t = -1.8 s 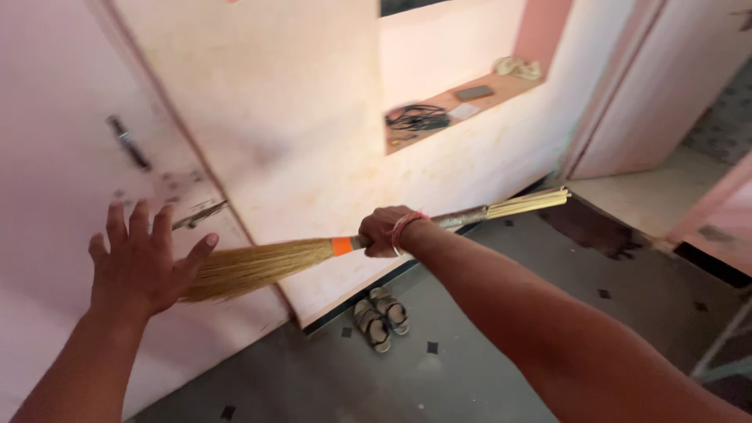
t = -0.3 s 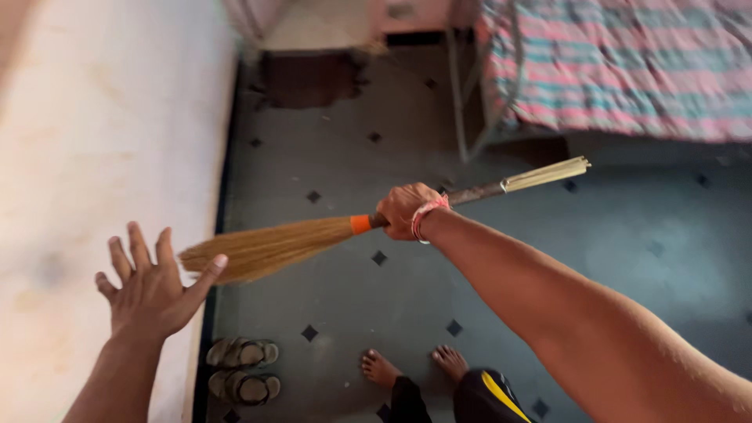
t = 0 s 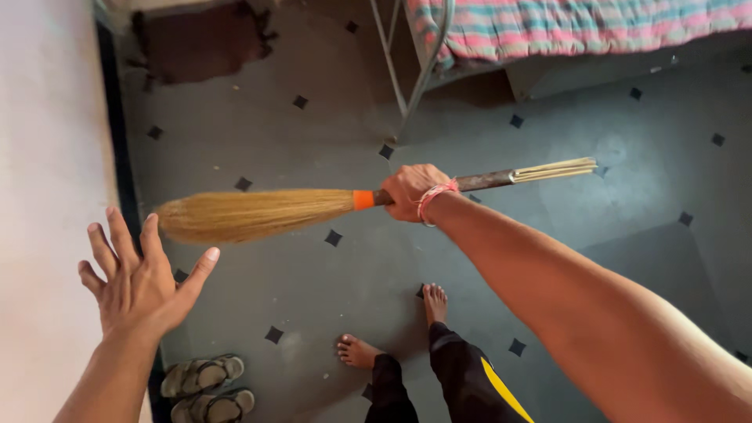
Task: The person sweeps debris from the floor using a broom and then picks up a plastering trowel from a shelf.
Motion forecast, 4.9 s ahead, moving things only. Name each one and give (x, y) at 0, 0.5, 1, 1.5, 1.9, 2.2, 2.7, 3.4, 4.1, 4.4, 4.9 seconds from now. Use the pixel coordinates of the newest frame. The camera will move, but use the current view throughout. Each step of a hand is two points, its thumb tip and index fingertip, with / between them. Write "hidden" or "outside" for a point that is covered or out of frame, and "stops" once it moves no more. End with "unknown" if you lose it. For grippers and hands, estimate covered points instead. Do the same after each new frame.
grass broom with orange band: (363, 200) (397, 183) (405, 241) (392, 276) (390, 282) (379, 276) (379, 276) (379, 276) hidden hidden hidden
left hand: (213, 258)/(149, 219) (283, 261)/(238, 233) (325, 294)/(288, 269) (342, 320)/(306, 298) (343, 328)/(303, 311) (344, 321)/(308, 305) (312, 322)/(269, 306) (135, 231)/(20, 191) unknown
right hand: (393, 207)/(391, 201) (407, 230)/(409, 225) (397, 282)/(410, 273) (394, 301)/(402, 289) (401, 300)/(396, 281) (393, 286)/(392, 275) (365, 266)/(363, 253) (297, 124)/(275, 94) unknown

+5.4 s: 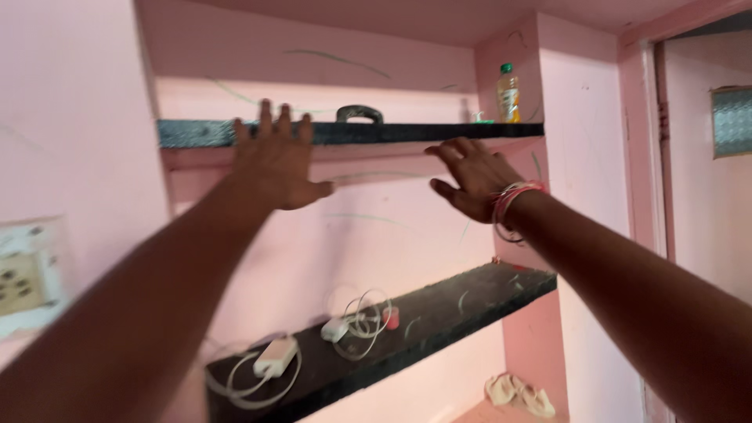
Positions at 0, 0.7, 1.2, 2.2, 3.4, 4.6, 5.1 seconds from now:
plastering trowel with dark handle: (360, 116) (360, 116) (360, 116) (281, 74) (313, 61) outside hidden
left hand: (333, 189)/(306, 114) (272, 112)/(233, 58) (252, 62)/(236, 45) (283, 81)/(247, 105) (247, 47)/(210, 55) outside unknown
right hand: (431, 184)/(429, 149) (322, 95)/(322, 80) (303, 57)/(299, 46) (312, 55)/(308, 50) (300, 57)/(295, 55) outside outside

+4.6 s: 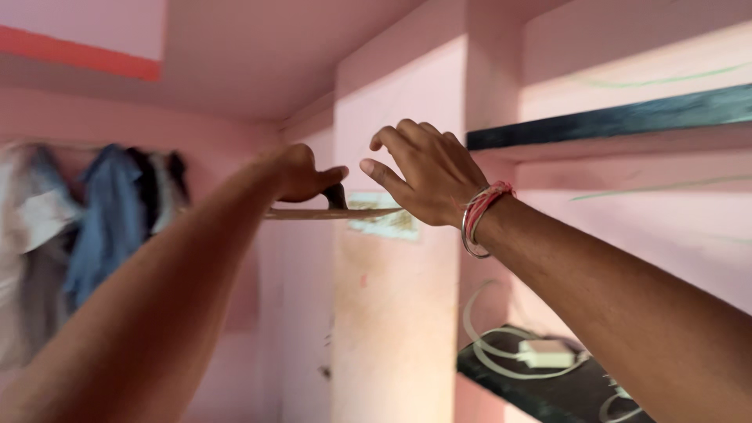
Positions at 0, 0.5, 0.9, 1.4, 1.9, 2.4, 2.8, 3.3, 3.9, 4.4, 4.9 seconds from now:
plastering trowel with dark handle: (323, 211) (165, 386) outside outside outside outside hidden hidden hidden hidden hidden
left hand: (349, 174)/(300, 192) (223, 329)/(177, 379) outside outside outside outside unknown
right hand: (366, 165)/(379, 149) (268, 303)/(286, 267) outside/(191, 412) outside outside outside outside outside outside outside outside

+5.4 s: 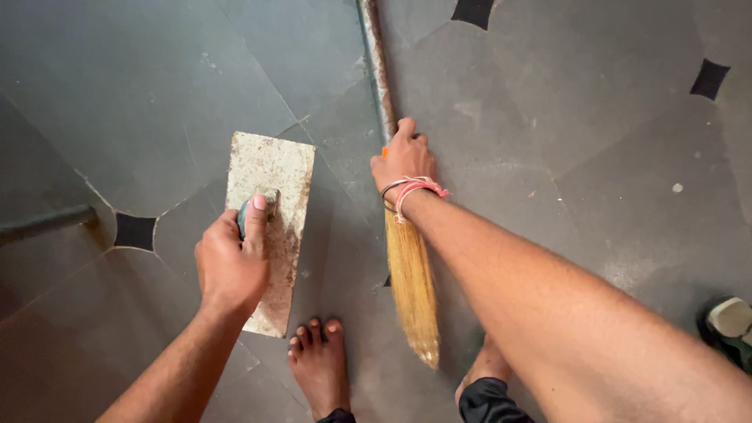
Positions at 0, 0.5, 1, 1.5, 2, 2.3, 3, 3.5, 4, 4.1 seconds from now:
grass broom with orange band: (392, 160) (379, 231) outside hidden hidden hidden hidden hidden outside outside
plastering trowel with dark handle: (263, 231) (226, 327) outside outside hidden hidden outside outside outside outside
left hand: (260, 201)/(254, 231) (214, 286)/(214, 328) outside outside unknown
right hand: (378, 160)/(405, 128) (351, 192)/(371, 162) outside/(252, 398) unknown

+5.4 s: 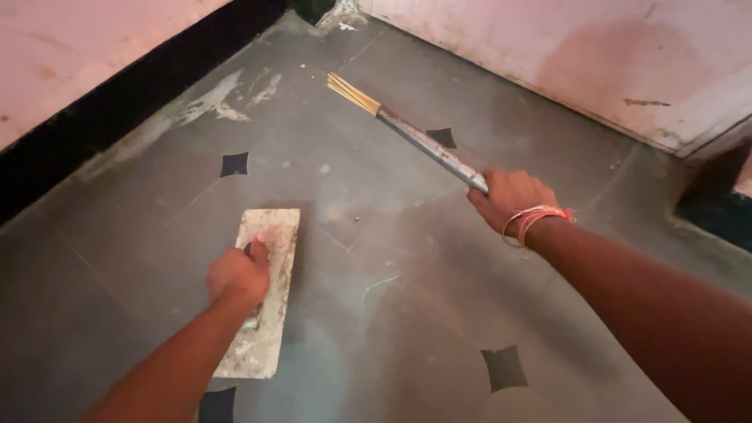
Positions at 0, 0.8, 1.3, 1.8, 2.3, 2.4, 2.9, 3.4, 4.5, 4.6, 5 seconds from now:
grass broom with orange band: (541, 221) (574, 241) (571, 248) (564, 247) (536, 255) (532, 261) (523, 266) (511, 263) (531, 246) stops
plastering trowel with dark handle: (259, 290) (276, 298) (273, 297) (267, 308) stops
left hand: (261, 238)/(249, 265) (277, 251)/(264, 277) (276, 252)/(264, 278) (249, 213)/(223, 232) (229, 198)/(212, 216) (229, 199)/(212, 218) (227, 199)/(209, 216) (229, 201)/(210, 220) (244, 203)/(224, 187) (250, 200)/(228, 180) (266, 208)/(254, 168)
right hand: (470, 192)/(486, 194) (512, 200)/(528, 206) (511, 209)/(528, 212) (503, 207)/(521, 210) (488, 216)/(507, 215) (483, 225)/(502, 223) (483, 232)/(505, 231) (477, 232)/(499, 225) (602, 127)/(623, 129) (598, 124)/(616, 126) (598, 131)/(618, 136)

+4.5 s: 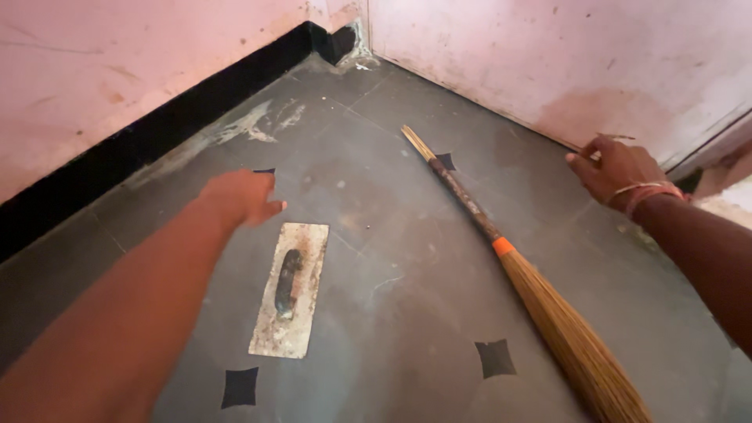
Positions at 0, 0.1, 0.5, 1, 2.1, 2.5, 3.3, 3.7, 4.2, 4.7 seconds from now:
grass broom with orange band: (502, 246) (502, 246) (502, 246) (502, 246) (492, 263) (494, 253) (418, 132) (347, 130) (285, 138) (311, 128)
left hand: (281, 207)/(265, 194) (286, 205)/(269, 190) (298, 212)/(290, 181) (423, 230)/(425, 193) (472, 252)/(478, 243) (470, 243)/(472, 238) (370, 142)/(372, 128) (312, 157)/(292, 142) (275, 149)/(263, 180) (301, 133)/(312, 166)
right hand: (569, 158)/(588, 160) (565, 156)/(583, 158) (565, 161)/(584, 166) (577, 190)/(592, 195) (574, 205)/(578, 214) (611, 176)/(617, 182) (749, 46)/(737, 67) (713, 33)/(715, 57) (603, 89)/(612, 108) (601, 102)/(609, 121)

